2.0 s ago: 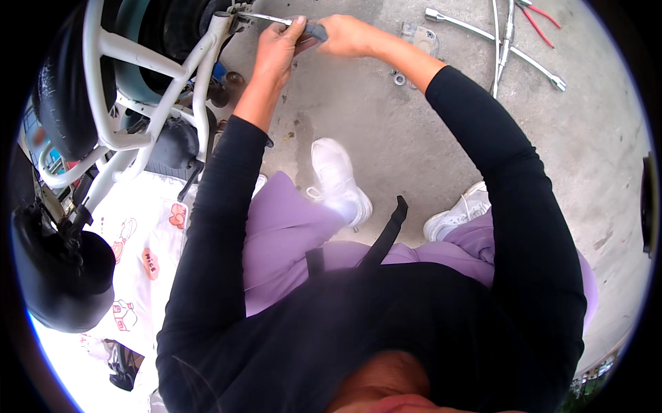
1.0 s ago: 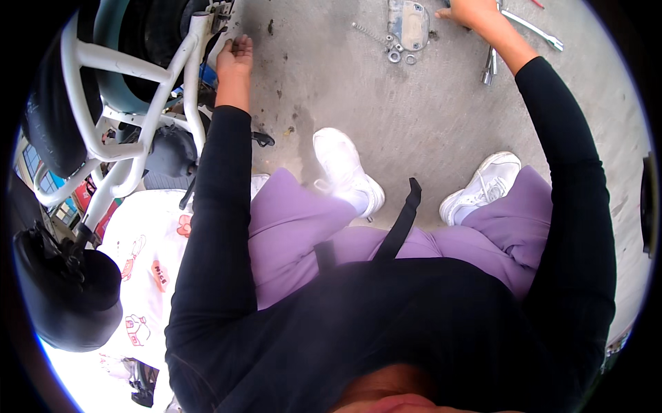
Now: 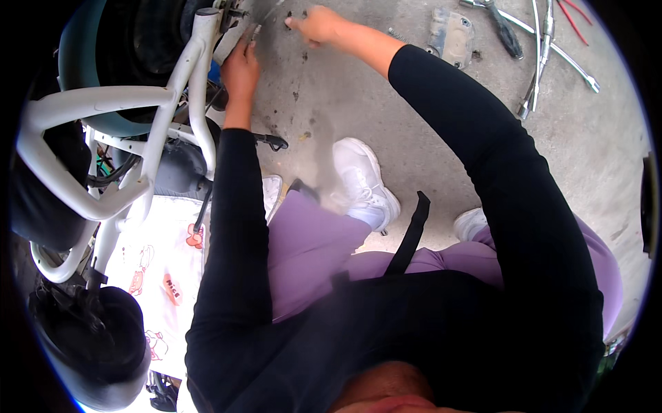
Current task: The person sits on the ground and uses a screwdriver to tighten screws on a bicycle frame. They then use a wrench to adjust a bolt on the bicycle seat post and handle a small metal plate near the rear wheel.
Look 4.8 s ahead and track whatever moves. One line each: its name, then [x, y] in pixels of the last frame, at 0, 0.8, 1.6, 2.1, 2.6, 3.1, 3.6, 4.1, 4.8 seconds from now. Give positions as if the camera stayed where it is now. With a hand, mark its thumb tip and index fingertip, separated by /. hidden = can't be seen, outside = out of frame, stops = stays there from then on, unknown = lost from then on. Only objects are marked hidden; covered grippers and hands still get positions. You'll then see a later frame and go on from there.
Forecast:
steel axle nut: [437, 80] [437, 80] [437, 80] [437, 80] [437, 80] [437, 80] [437, 80] [478, 112] [461, 86]
steel washer: [449, 81] [449, 81] [449, 81] [449, 81] [449, 81] [449, 81] hidden hidden outside
thin brake cable with rod end: [251, 33] [226, 74] [232, 49] [227, 40] [227, 37] [228, 37] [228, 37] hidden hidden
left hand: [254, 43]/[250, 31] [235, 82]/[243, 81] [239, 55]/[238, 54] [233, 41]/[232, 42] [234, 34]/[232, 35] [337, 70]/[295, 47] [400, 79]/[395, 67] [442, 84]/[438, 78] [248, 6]/outside
right hand: [295, 24]/[301, 28] [227, 44]/[222, 46] [239, 2]/[235, 1] outside outside [446, 65]/[435, 56] [460, 102]/[458, 91] [483, 114]/[480, 102] [455, 91]/[457, 77]

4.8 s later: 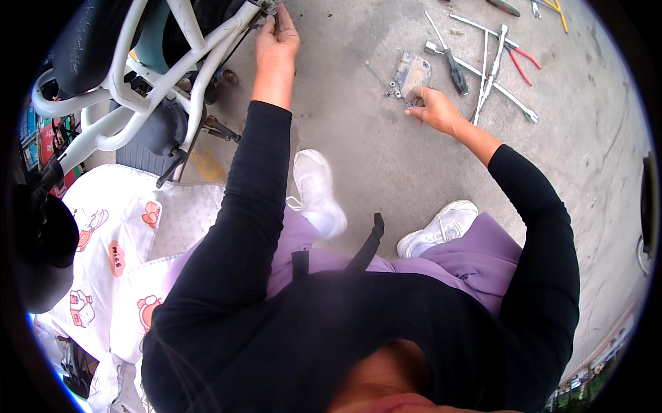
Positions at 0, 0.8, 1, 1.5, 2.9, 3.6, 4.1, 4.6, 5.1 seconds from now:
steel axle nut: [413, 103] [397, 108] [377, 96] [344, 71] [276, 21] [277, 21] [277, 20] hidden hidden
left hand: [265, 19]/[269, 11] [267, 22]/[271, 19] [265, 20]/[267, 19] [263, 22]/[264, 20] [325, 115]/[291, 86] stops
right hand: [408, 111]/[411, 102] [392, 116]/[395, 107] [376, 104]/[378, 95] [341, 76]/[346, 68] [276, 17]/[276, 21] [277, 20]/[273, 31] [286, 15]/[272, 27] [267, 26]/[278, 23] [278, 15]/[275, 33]

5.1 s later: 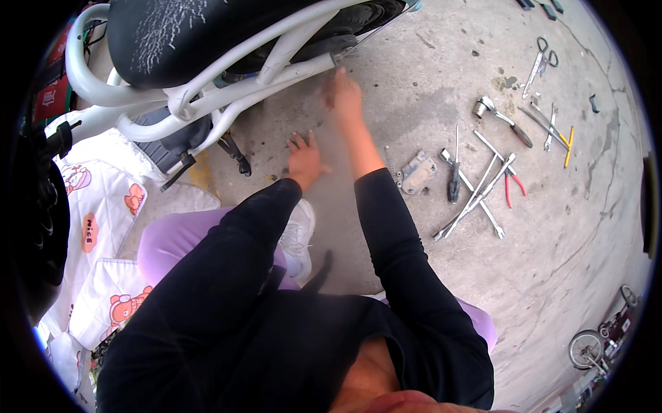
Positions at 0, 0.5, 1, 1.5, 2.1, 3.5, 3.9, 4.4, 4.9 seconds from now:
silver T-handle socket wrench: [479, 185] [479, 185] [479, 185] [479, 185] [479, 185] [479, 185] [479, 185] [472, 206] [473, 161]
left hand: [329, 171]/[310, 131] [326, 171]/[309, 130] [325, 171]/[309, 130] [326, 171]/[309, 129] [325, 170]/[308, 128] [317, 163]/[306, 125] [320, 166]/[306, 126] [318, 161]/[302, 123] [370, 145]/[375, 139]
right hand: [340, 69]/[328, 83] [343, 66]/[328, 79] [338, 79]/[330, 81] [335, 91]/[328, 84] [329, 89]/[322, 78] [329, 61]/[313, 73] [482, 127]/[484, 123] [486, 151]/[490, 146] [531, 171]/[521, 170]

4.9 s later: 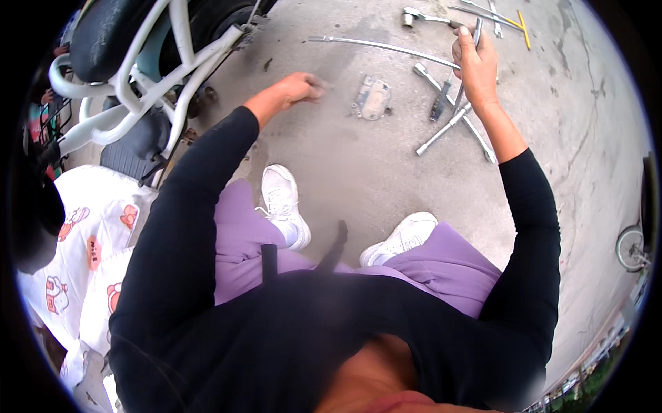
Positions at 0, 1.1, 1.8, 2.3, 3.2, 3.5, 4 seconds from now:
silver T-handle socket wrench: [398, 49] [311, 97] [309, 121] [377, 142] [398, 156] stops
left hand: [316, 92]/[320, 86] [300, 69]/[305, 78] [304, 92]/[309, 101] [384, 129]/[380, 134] [344, 101]/[331, 111] [331, 100]/[319, 107] [325, 84]/[312, 65]
right hand: [458, 28]/[454, 36] [340, 134]/[346, 132] [357, 152]/[361, 138] [452, 108]/[458, 122] [476, 117]/[480, 117] [485, 112]/[489, 112] [477, 34]/[485, 37]

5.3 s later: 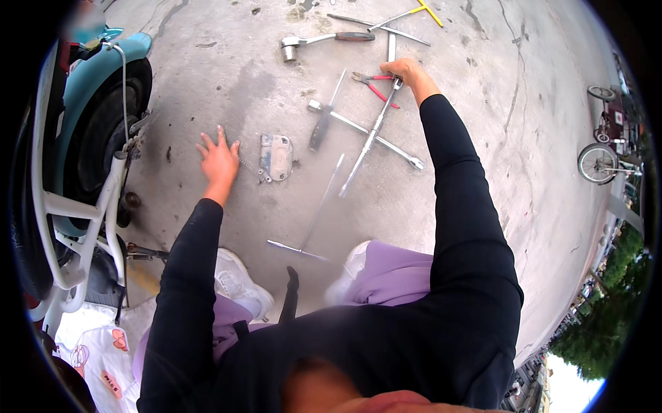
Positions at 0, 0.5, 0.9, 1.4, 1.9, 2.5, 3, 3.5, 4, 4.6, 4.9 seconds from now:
silver open-end wrench: [392, 52] [370, 100] [228, 154] [157, 127] [168, 108] [132, 194] [141, 173] [133, 151] [150, 141] [166, 134] [172, 139]
left hand: [236, 144]/[219, 127] [235, 150]/[226, 128] [163, 206]/[155, 189] [77, 272]/[63, 282] [77, 259]/[60, 263] [75, 265]/[61, 265] [77, 252]/[62, 258] [76, 254]/[63, 262] [78, 255]/[60, 262] [74, 266]/[59, 273] [69, 256]/[57, 264]
right hand: [381, 70]/[390, 74] [398, 130]/[400, 132] [255, 171]/[263, 173] [171, 120]/[177, 113] [175, 98]/[183, 88] [122, 208]/[126, 212] [148, 177]/[144, 181] [142, 150]/[139, 144] [148, 141]/[146, 137] [168, 136]/[174, 126] [177, 141]/[185, 134]

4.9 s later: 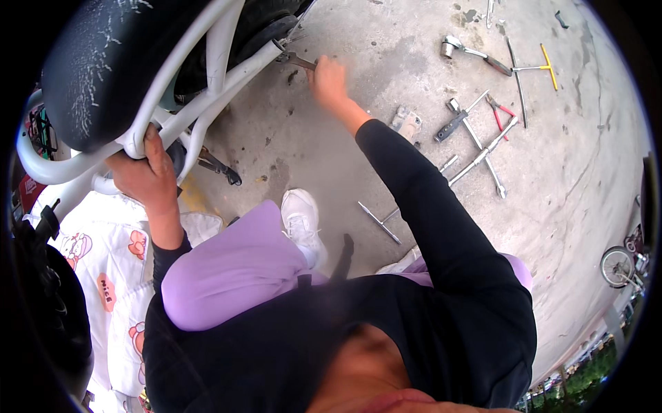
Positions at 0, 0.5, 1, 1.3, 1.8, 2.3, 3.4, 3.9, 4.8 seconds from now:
silver open-end wrench: [304, 64] [297, 73] [261, 108] [287, 88] [269, 86] [259, 87] hidden [316, 48] [327, 51]
left hand: [148, 120]/[116, 126] [149, 124]/[119, 135] [152, 121]/[111, 125] [154, 119]/[113, 123] [154, 123]/[113, 129] [164, 114]/[117, 119] [177, 127]/[137, 132] [166, 147]/[132, 151] [166, 114]/[127, 122]
right hand: [307, 68]/[319, 66] [294, 81]/[308, 80] [253, 112]/[256, 120] [281, 98]/[280, 97] [265, 82]/[265, 86] [260, 80]/[246, 93] [316, 69]/[316, 64] [322, 51]/[332, 47] [361, 49]/[357, 45]

